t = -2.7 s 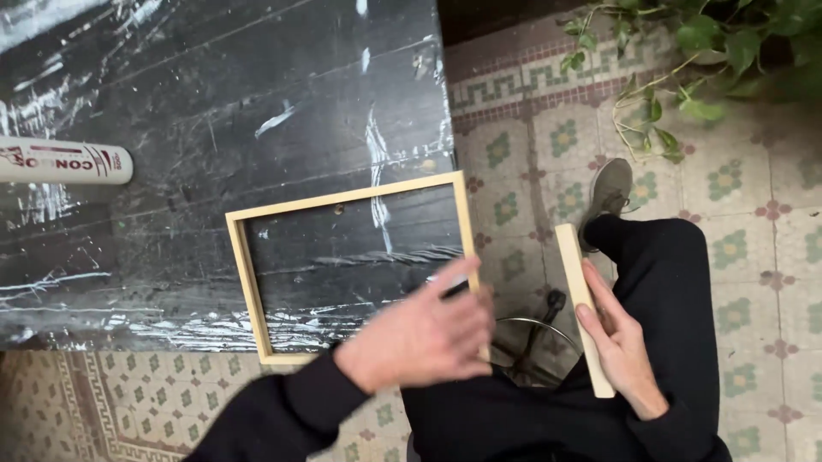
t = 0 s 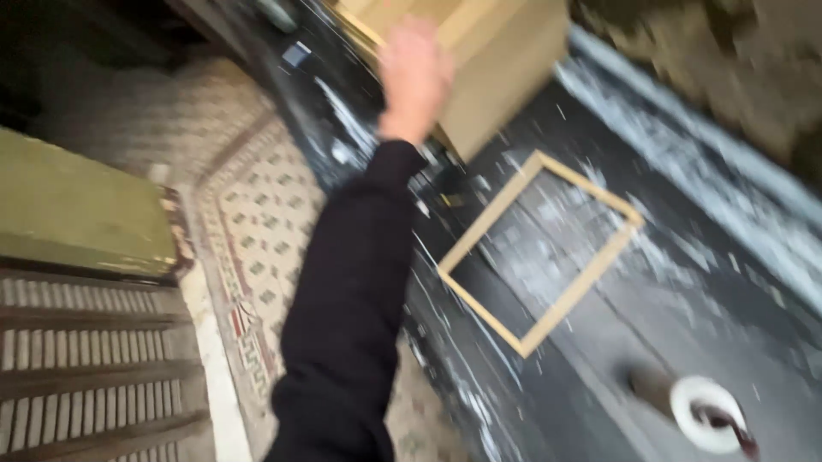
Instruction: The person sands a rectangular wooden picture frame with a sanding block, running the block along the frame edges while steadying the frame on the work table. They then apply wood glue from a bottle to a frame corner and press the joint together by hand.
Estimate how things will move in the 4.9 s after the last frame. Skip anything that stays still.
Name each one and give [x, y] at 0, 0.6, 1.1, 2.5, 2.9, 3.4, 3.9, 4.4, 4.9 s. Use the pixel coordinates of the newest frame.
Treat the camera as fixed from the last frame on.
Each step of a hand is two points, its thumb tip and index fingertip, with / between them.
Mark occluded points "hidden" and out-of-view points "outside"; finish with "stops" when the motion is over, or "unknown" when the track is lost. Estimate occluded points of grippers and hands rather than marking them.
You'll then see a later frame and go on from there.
rectangular wooden picture frame: [411, 15] [363, 42] [450, 322] outside outside outside outside outside outside
white glue bottle with brown nozzle: [694, 408] [694, 408] [694, 408] outside outside outside outside outside outside
left hand: [443, 56]/[428, 38] [388, 155]/[382, 146] [463, 448]/[462, 432] outside outside outside outside outside outside

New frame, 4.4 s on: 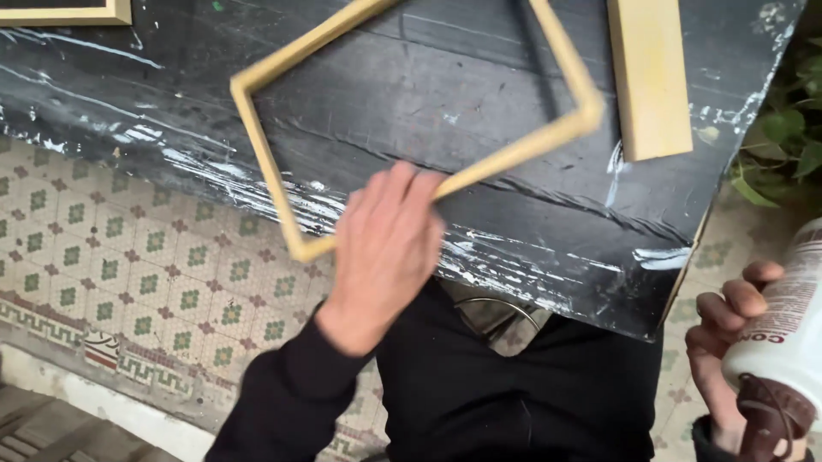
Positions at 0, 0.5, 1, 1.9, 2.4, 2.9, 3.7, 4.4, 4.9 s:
rectangular wooden picture frame: [414, 103] [425, 124] [421, 128] [441, 136] [457, 145] [444, 140] [449, 149] [444, 151] [440, 158]
white glue bottle with brown nozzle: [783, 321] [785, 346] [778, 325] [763, 263] [768, 248] [789, 283] [743, 203] [734, 216] [718, 185]
left hand: [430, 210]/[435, 180] [417, 248]/[432, 225] [527, 249]/[514, 196] [488, 258]/[489, 221] [563, 257]/[535, 228] [629, 301]/[611, 235] [576, 240]/[555, 211] [573, 260]/[574, 217] [551, 237]/[512, 216]
right hand: [795, 305]/[772, 298] [792, 311]/[776, 295] [790, 313]/[768, 299] outside/[786, 228] [815, 257]/[756, 213] outside/[800, 249] [813, 251]/[750, 188] [781, 220]/[754, 162] [718, 202]/[707, 176]

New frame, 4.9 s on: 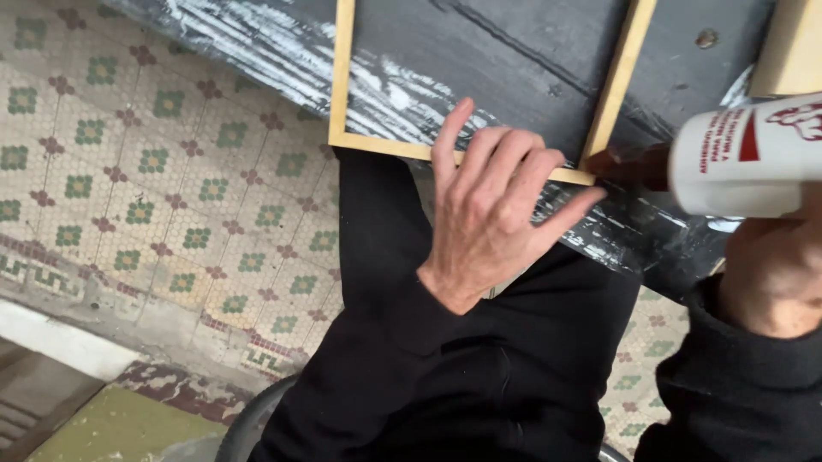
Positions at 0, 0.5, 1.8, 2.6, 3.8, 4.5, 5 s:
rectangular wooden picture frame: [480, 71] [476, 78] [476, 95] [490, 85] outside outside [480, 23]
white glue bottle with brown nozzle: [750, 157] [741, 171] [715, 172] [787, 245] outside outside outside
left hand: [596, 190]/[559, 159] [598, 182]/[548, 164] [588, 189]/[553, 164] [550, 187]/[561, 158] [541, 198]/[553, 176] [549, 195]/[558, 174] [554, 198]/[564, 176]
right hand: [782, 174]/[770, 144] [796, 187]/[779, 150] [695, 224]/[722, 156] [800, 234]/[749, 170] outside [686, 182]/[667, 138] [615, 233]/[587, 180]

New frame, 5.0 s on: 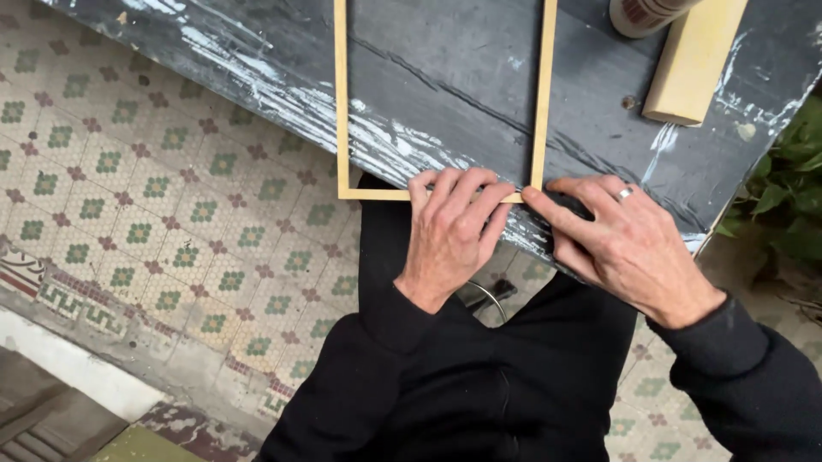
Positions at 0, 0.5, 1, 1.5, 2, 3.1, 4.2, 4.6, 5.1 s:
rectangular wooden picture frame: [442, 85] [440, 75] [262, 235] [286, 338] [345, 331] [188, 373] [195, 430] [251, 373] [242, 334]
left hand: [506, 209]/[509, 190] [499, 211]/[508, 190] [471, 321]/[464, 313] [513, 371]/[502, 378] [505, 378]/[470, 383] outside/[82, 292] [414, 346]/[386, 304] [413, 322]/[399, 271] [416, 293]/[421, 257]
right hand: [559, 240]/[528, 193] [589, 257]/[573, 228] [555, 365]/[563, 284] [498, 369]/[571, 324] [485, 385]/[554, 297] [451, 355]/[542, 297] [427, 380]/[476, 334] [391, 433]/[468, 340] [417, 359]/[482, 234]

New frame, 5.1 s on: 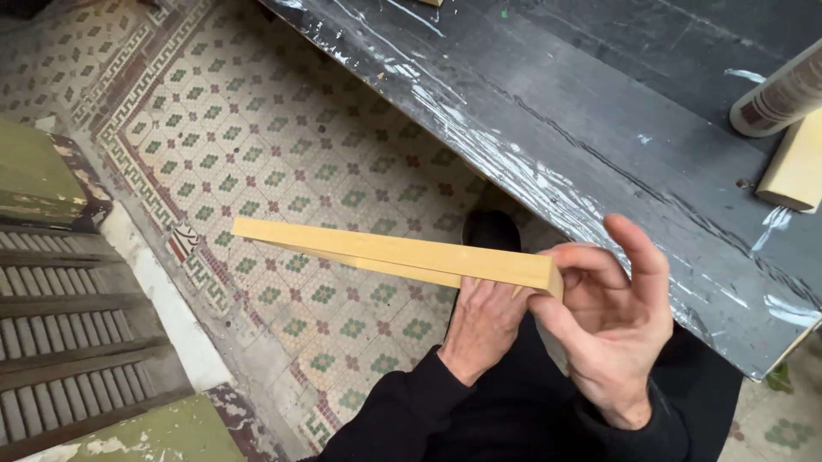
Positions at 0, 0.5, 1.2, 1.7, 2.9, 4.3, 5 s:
rectangular wooden picture frame: [405, 263] [442, 268] [453, 304] [438, 309] [464, 312] [475, 317] [469, 304]
left hand: [521, 299]/[538, 268] [502, 309]/[485, 273] [531, 309]/[529, 259] [555, 313]/[547, 264] [558, 331]/[554, 277] [563, 348]/[563, 294] [562, 349]/[566, 300]
right hand: [535, 305]/[615, 219] [545, 326]/[629, 247] [541, 353]/[589, 266] [613, 363]/[597, 277] [642, 404]/[616, 293] [577, 443]/[604, 347] [626, 453]/[604, 369]

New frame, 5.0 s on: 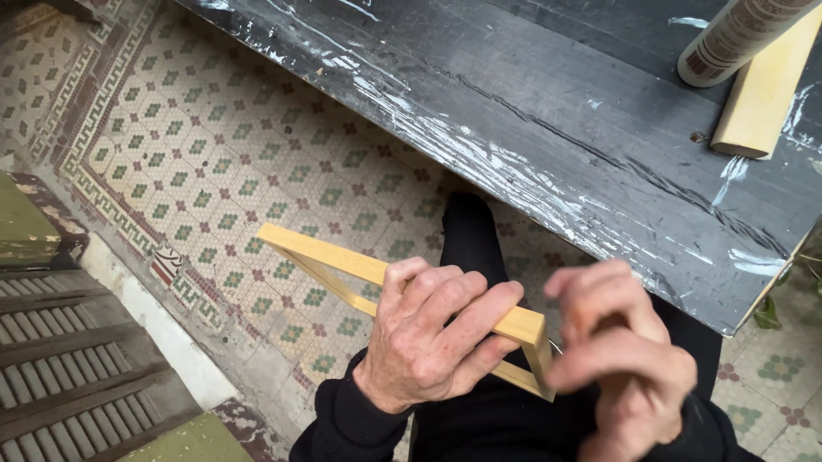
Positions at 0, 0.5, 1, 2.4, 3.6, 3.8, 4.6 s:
rectangular wooden picture frame: [414, 308] [375, 288] [419, 283] [424, 287] [394, 276] [403, 274] [324, 300]
left hand: [515, 339]/[511, 288] [516, 338]/[509, 290] [431, 345]/[429, 323] [491, 308]/[502, 274] [503, 309]/[500, 272] [513, 317]/[510, 281] [402, 299]/[385, 290]
right hand: [579, 446]/[556, 356] [543, 381]/[600, 304] [498, 335]/[576, 259] [558, 400]/[552, 284] [553, 409]/[533, 289] [526, 401]/[512, 284] [546, 413]/[505, 315]

